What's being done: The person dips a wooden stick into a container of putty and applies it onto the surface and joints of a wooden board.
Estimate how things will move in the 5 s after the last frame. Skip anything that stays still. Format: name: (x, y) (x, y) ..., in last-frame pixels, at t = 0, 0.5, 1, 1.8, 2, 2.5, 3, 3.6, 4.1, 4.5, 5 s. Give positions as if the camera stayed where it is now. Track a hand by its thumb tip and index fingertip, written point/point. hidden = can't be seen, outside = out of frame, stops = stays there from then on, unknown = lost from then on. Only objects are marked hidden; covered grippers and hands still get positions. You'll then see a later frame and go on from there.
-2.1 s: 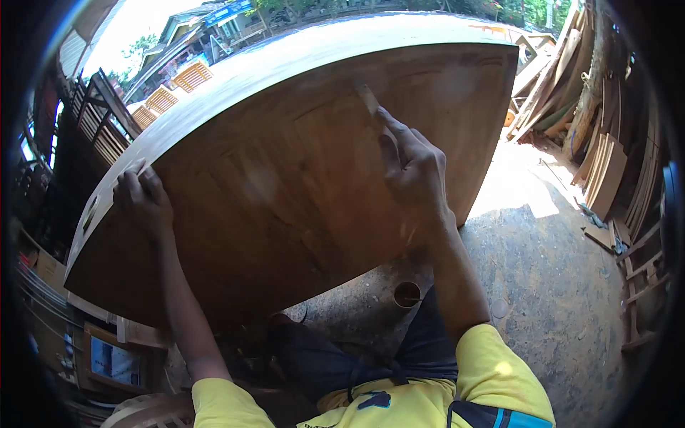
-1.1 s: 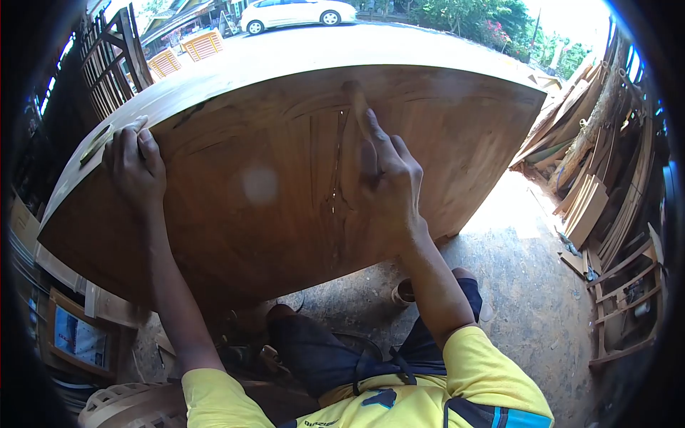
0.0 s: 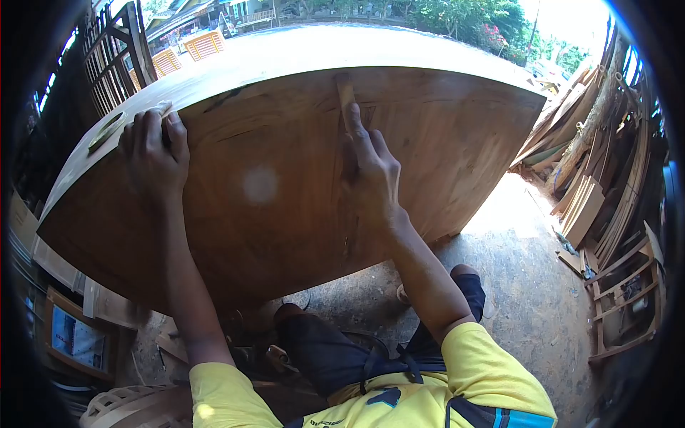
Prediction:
flat wooden putty stick: (349, 109) (335, 123) (419, 99) (325, 114) (311, 115) (291, 119) (271, 123) (317, 107) (344, 103) (341, 99) (339, 139)
left hand: (170, 111)/(168, 107) (171, 114)/(168, 108) (173, 112)/(167, 108) (169, 114)/(168, 108) (175, 112)/(167, 111) (175, 113)/(166, 112) (176, 113)/(167, 112) (175, 115)/(168, 113) (172, 114)/(168, 110) (169, 114)/(167, 107) (158, 118)/(154, 116)
right hand: (351, 144)/(354, 104) (355, 166)/(340, 121) (440, 131)/(417, 96) (333, 152)/(329, 109) (321, 154)/(316, 111) (297, 156)/(295, 113) (276, 166)/(278, 118) (347, 135)/(315, 100) (373, 131)/(339, 99) (375, 131)/(348, 96) (356, 170)/(347, 134)

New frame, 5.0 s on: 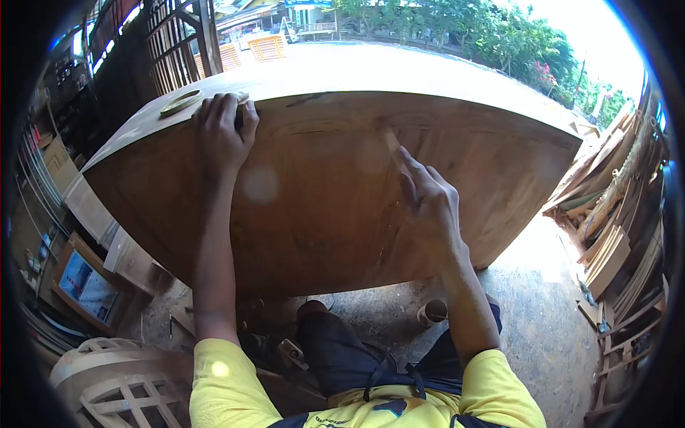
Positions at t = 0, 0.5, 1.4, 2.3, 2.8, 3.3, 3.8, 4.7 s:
flat wooden putty stick: (396, 151) (331, 142) (304, 133) (311, 130) (387, 118) (458, 277) (450, 288) (442, 306)
left hand: (243, 102)/(238, 99) (189, 119)/(190, 112) (184, 121)/(189, 112) (186, 119)/(190, 112) (184, 120)/(189, 111) (233, 135)/(227, 129) (529, 312)/(525, 318) (436, 326)/(427, 297)
right hand: (406, 179)/(403, 148) (335, 175)/(339, 134) (311, 168)/(306, 125) (336, 165)/(305, 126) (408, 145)/(386, 115) (460, 277)/(453, 273) (451, 290)/(447, 283) (444, 309)/(445, 311)

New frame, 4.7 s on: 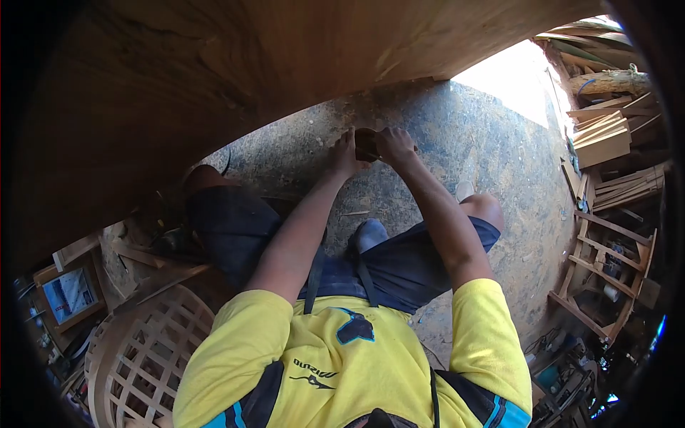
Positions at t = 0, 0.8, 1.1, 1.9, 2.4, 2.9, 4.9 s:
flat wooden putty stick: (375, 139) (375, 148) (385, 145) (390, 144) (312, 42) hidden hidden
left hand: (369, 167)/(351, 125) (368, 166)/(351, 126) (367, 166)/(350, 125) (368, 167)/(352, 127) (306, 146)/(298, 126) unknown
right hand: (377, 145)/(380, 146) (384, 144)/(385, 146) (393, 142)/(388, 144) (400, 143)/(398, 146) (329, 78)/(316, 49) unknown

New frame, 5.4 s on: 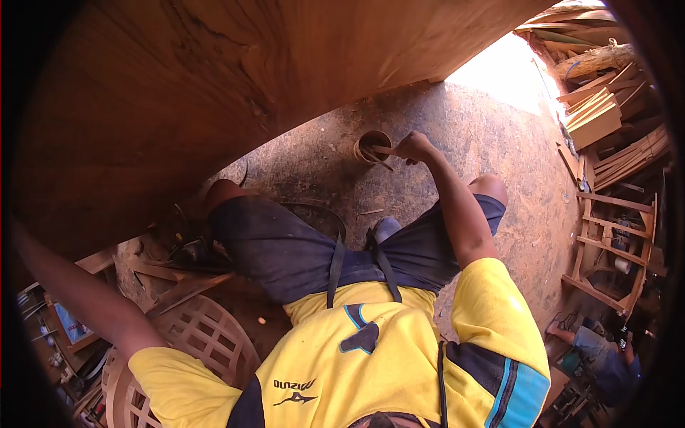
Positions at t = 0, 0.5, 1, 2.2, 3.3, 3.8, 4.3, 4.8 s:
right hand: (391, 151)/(400, 155) (384, 150)/(390, 151) (400, 152)/(401, 156) (410, 148)/(406, 149) unknown

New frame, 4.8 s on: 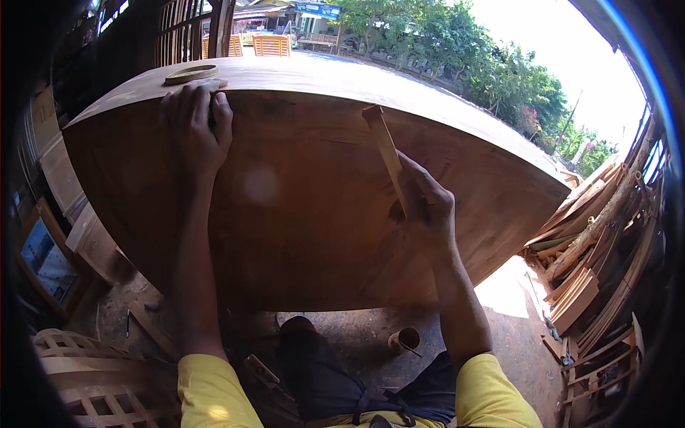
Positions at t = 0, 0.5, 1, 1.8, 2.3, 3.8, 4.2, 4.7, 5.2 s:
flat wooden putty stick: (390, 153) (387, 134) (389, 136) (373, 130) (366, 143) (359, 154) (369, 147) (370, 133) (380, 138)
right hand: (400, 180)/(398, 149) (406, 178)/(397, 141) (406, 177)/(400, 143) (391, 175)/(386, 140) (384, 188)/(373, 147) (372, 202)/(371, 158) (376, 193)/(381, 153) (388, 182)/(384, 140) (391, 188)/(386, 145)

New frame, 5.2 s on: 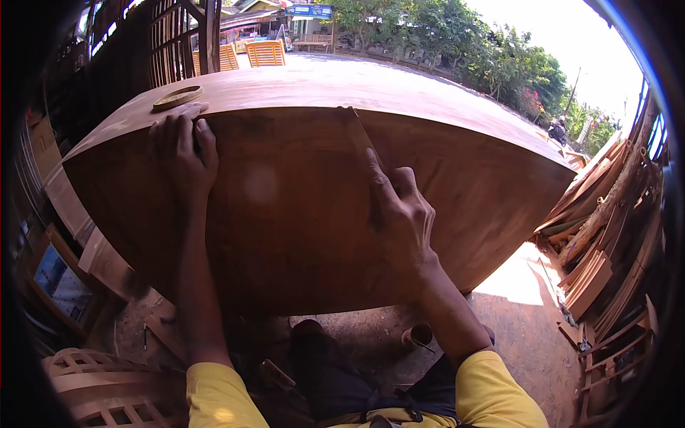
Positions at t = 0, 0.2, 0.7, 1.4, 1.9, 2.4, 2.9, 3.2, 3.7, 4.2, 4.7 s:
flat wooden putty stick: (363, 142) (357, 139) (370, 132) (374, 108) (376, 134) (374, 129) (367, 137) (359, 148) (352, 146) (365, 143) (395, 115)
right hand: (380, 192)/(369, 150) (380, 192)/(368, 147) (400, 180)/(386, 140) (405, 120)/(388, 108) (393, 158)/(383, 133) (401, 163)/(382, 131) (398, 181)/(376, 139) (384, 189)/(365, 148) (368, 192)/(358, 151) (377, 182)/(372, 146) (429, 135)/(409, 114)

